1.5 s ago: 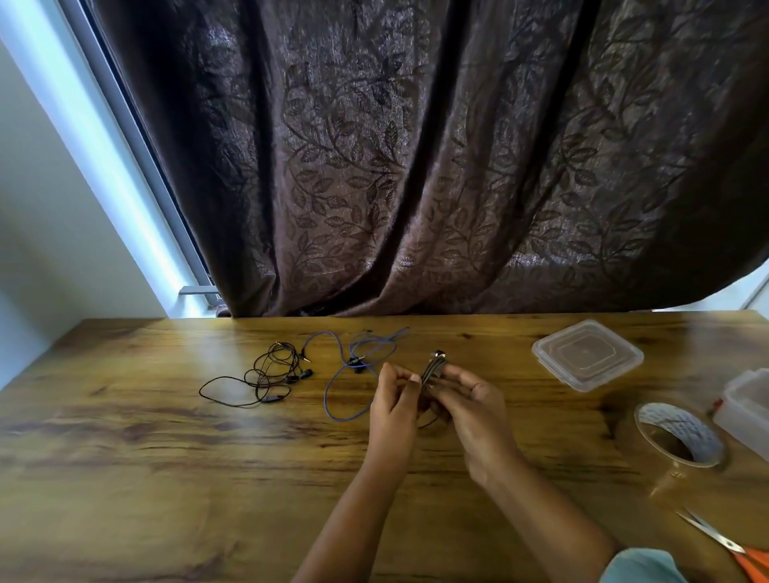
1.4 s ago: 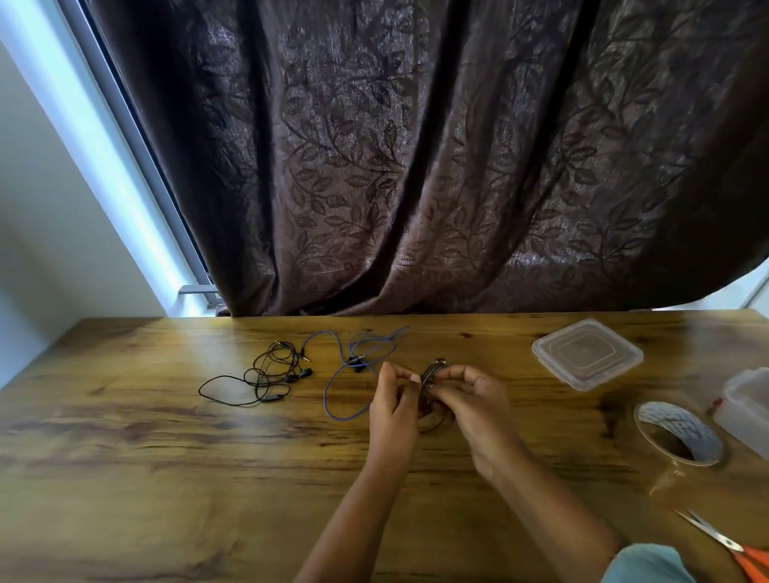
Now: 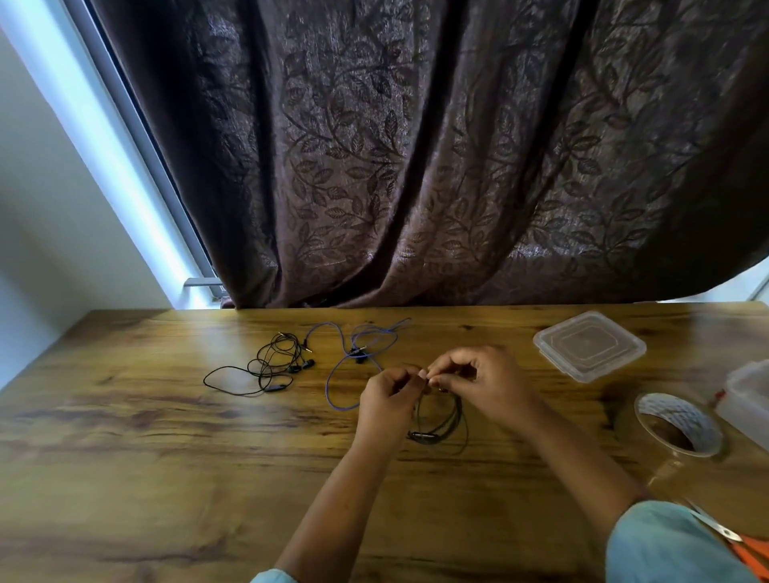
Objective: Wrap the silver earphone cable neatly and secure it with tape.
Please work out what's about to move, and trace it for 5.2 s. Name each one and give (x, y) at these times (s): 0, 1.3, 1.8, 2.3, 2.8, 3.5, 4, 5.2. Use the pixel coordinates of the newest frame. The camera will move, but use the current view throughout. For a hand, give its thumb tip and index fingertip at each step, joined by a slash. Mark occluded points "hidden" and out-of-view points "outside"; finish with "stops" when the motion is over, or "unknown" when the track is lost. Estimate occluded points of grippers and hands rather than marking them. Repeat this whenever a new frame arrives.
silver earphones: (435, 421) (436, 416) (439, 417) (442, 414) (434, 401) (437, 395) (437, 379) (499, 384)
left hand: (425, 369)/(439, 380) (426, 381)/(433, 377) (427, 387)/(432, 383) (428, 383)/(420, 368) (419, 374)/(417, 358) (422, 367)/(424, 360) (413, 359)/(416, 354) (457, 380)/(457, 374)
right hand: (429, 378)/(423, 375) (423, 373)/(425, 359) (424, 372)/(429, 354) (428, 369)/(432, 352) (422, 370)/(422, 356) (424, 363)/(437, 359) (423, 380)/(424, 369) (488, 378)/(515, 360)

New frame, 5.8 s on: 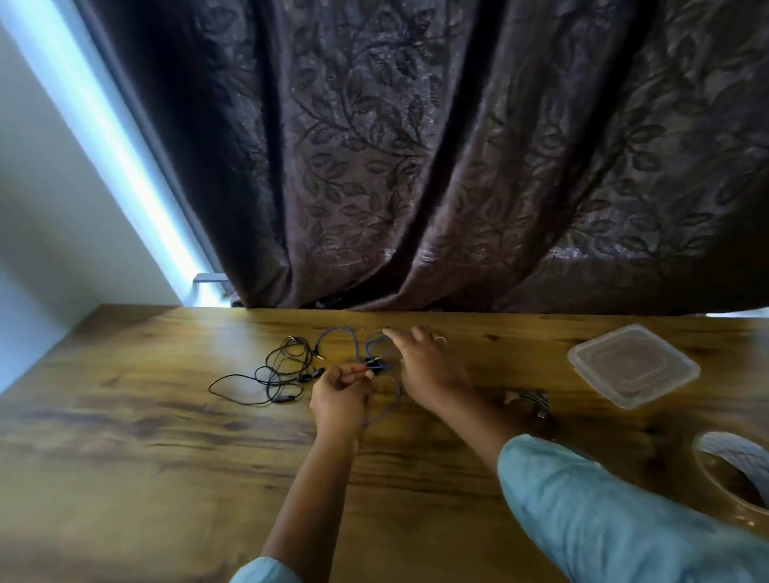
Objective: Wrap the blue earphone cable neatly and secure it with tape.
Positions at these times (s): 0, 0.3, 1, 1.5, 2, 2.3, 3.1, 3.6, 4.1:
blue earphones: (374, 365) (370, 368) (384, 393) (386, 395) (390, 400) (393, 402) (340, 420) (346, 436) (355, 430)
left hand: (363, 380)/(365, 371) (340, 377)/(339, 370) (360, 400)/(367, 384) (363, 405)/(371, 389) (386, 384)/(388, 358) (369, 360)/(383, 363) (306, 320)/(306, 300) (343, 324)/(350, 300) (330, 321)/(323, 299)
right hand: (412, 360)/(388, 324) (398, 364)/(395, 358) (416, 385)/(419, 363) (426, 415)/(425, 402) (404, 340)/(396, 353) (417, 297)/(398, 308) (446, 368)/(434, 386) (378, 349)/(352, 363) (358, 378)/(351, 375)

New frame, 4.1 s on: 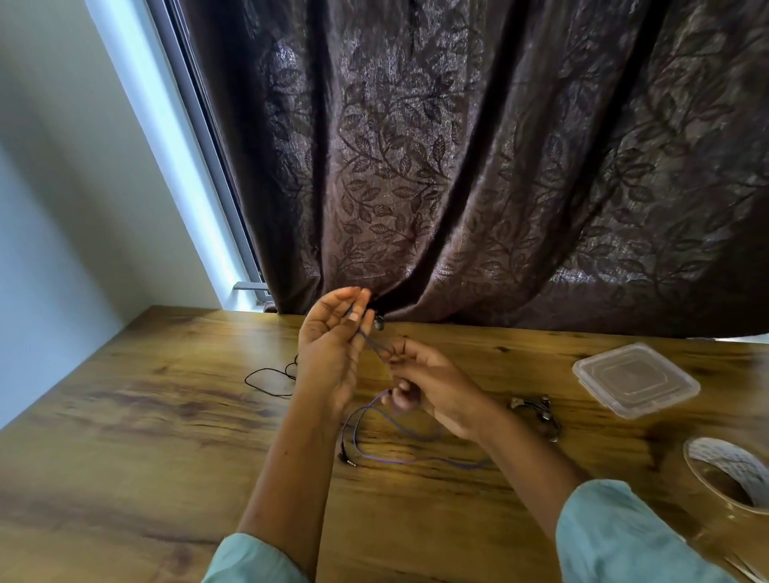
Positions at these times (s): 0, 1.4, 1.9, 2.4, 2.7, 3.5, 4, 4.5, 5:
blue earphones: (379, 403) (435, 445) (436, 440) (411, 424) (409, 431) (397, 435) (366, 432) (413, 429) (410, 428)
left hand: (361, 314)/(357, 294) (378, 401)/(381, 396) (402, 363)/(408, 380) (331, 376)/(344, 383) (406, 352)/(416, 348) (417, 354)/(420, 355) (342, 410)/(337, 428) (453, 394)/(464, 376) (384, 357)/(384, 368)
right hand: (382, 364)/(376, 360) (421, 365)/(416, 382) (417, 352)/(417, 368) (427, 349)/(422, 367) (393, 350)/(397, 366) (409, 356)/(413, 374) (455, 341)/(456, 363) (390, 337)/(417, 370) (506, 293)/(528, 338)

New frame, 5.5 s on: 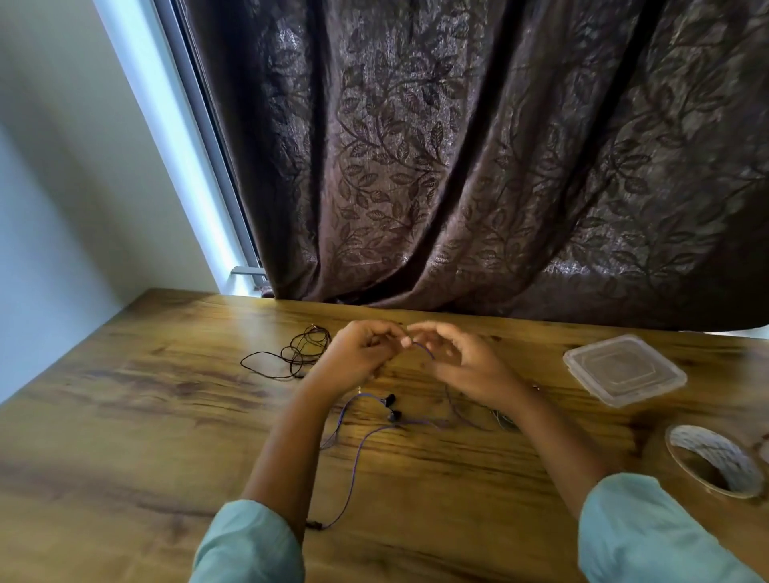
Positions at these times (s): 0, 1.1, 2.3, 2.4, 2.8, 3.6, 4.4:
blue earphones: (384, 418) (409, 400) (398, 408) (400, 409) (393, 383) (378, 384) (382, 351)
left hand: (408, 341)/(411, 349) (409, 337)/(427, 352) (384, 365)/(410, 368) (399, 355)/(426, 363) (386, 318)/(419, 299) (367, 364)/(379, 367) (350, 304)/(367, 281)
right hand: (417, 367)/(407, 337) (433, 319)/(423, 337) (450, 321)/(450, 339) (450, 308)/(448, 321) (414, 351)/(404, 350) (420, 349)/(416, 368) (391, 375)/(388, 398)

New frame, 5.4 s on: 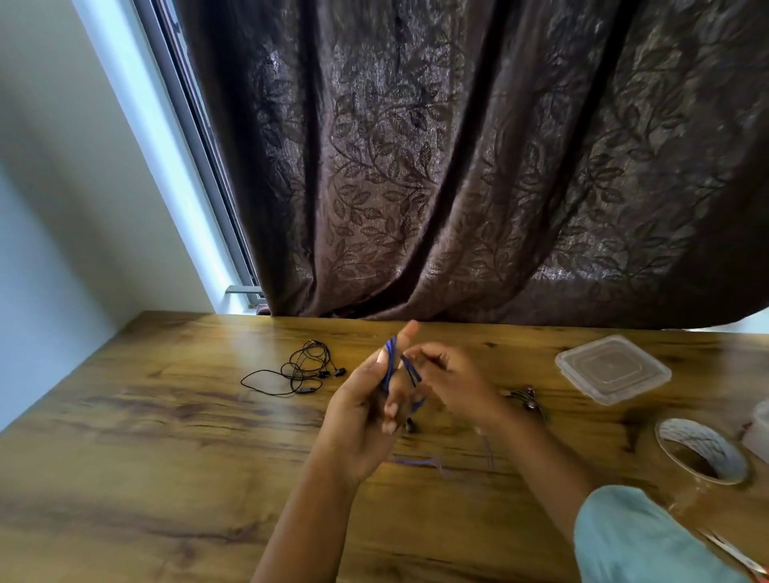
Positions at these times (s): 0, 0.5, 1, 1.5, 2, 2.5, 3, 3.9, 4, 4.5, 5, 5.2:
blue earphones: (400, 373) (354, 351) (419, 377) (366, 347) (407, 389) (419, 371) (415, 366) (432, 391) (433, 397) (444, 423) stops
left hand: (391, 358)/(423, 333) (363, 347)/(377, 333) (404, 373)/(448, 378) (350, 320)/(363, 297) (407, 375)/(420, 384) (406, 354)/(442, 357) (402, 347)/(427, 321) (413, 373)/(431, 378) (414, 378)/(428, 383) (423, 409)/(427, 414) (425, 412)/(424, 406) (430, 407)/(418, 393)
right hand: (406, 356)/(398, 366) (404, 402)/(410, 425) (418, 337)/(418, 344) (392, 400)/(386, 424) (428, 357)/(427, 369) (426, 329)/(421, 341) (421, 355)/(404, 372) (446, 365)/(436, 368) (448, 369)/(440, 371) (451, 408)/(452, 407) (452, 412)/(447, 409) (455, 405)/(451, 401)

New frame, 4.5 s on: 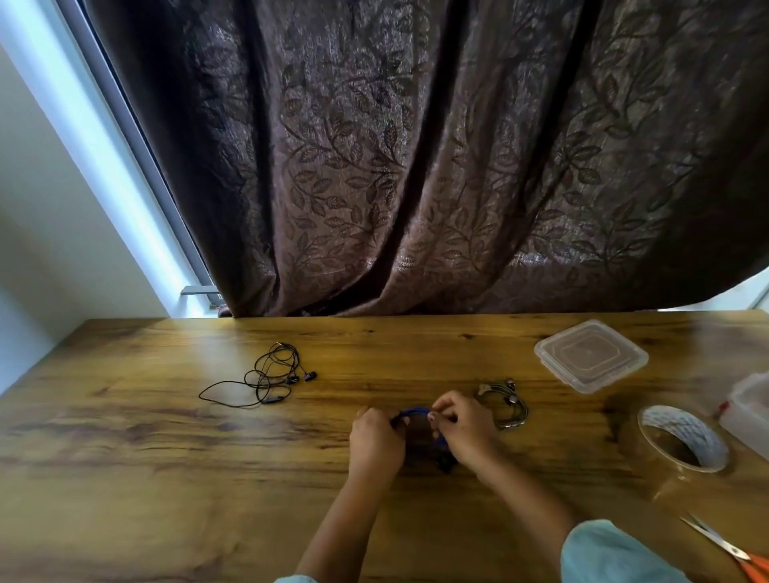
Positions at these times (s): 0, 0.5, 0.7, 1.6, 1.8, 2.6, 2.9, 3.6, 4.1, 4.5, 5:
brown tape roll: (676, 448) (676, 448) (676, 448) (682, 445) (682, 450) (652, 455) (636, 455) (643, 450) stops
left hand: (400, 413)/(404, 417) (403, 416)/(402, 409) (408, 411)/(395, 395) (621, 464)/(610, 432) (689, 497)/(659, 463) (607, 417)/(601, 398) (587, 412)/(589, 399) (619, 420)/(617, 406) (625, 421)/(621, 428) (631, 415)/(620, 417) (626, 413)/(618, 418)
right hand: (429, 410)/(431, 408) (431, 413)/(426, 410) (433, 405)/(429, 401) (687, 473)/(660, 424) (709, 480)/(677, 448) (653, 479)/(633, 452) (641, 485)/(620, 456) (627, 470)/(607, 441) (628, 464)/(613, 440) (627, 467)/(611, 439) (621, 465)/(607, 439)

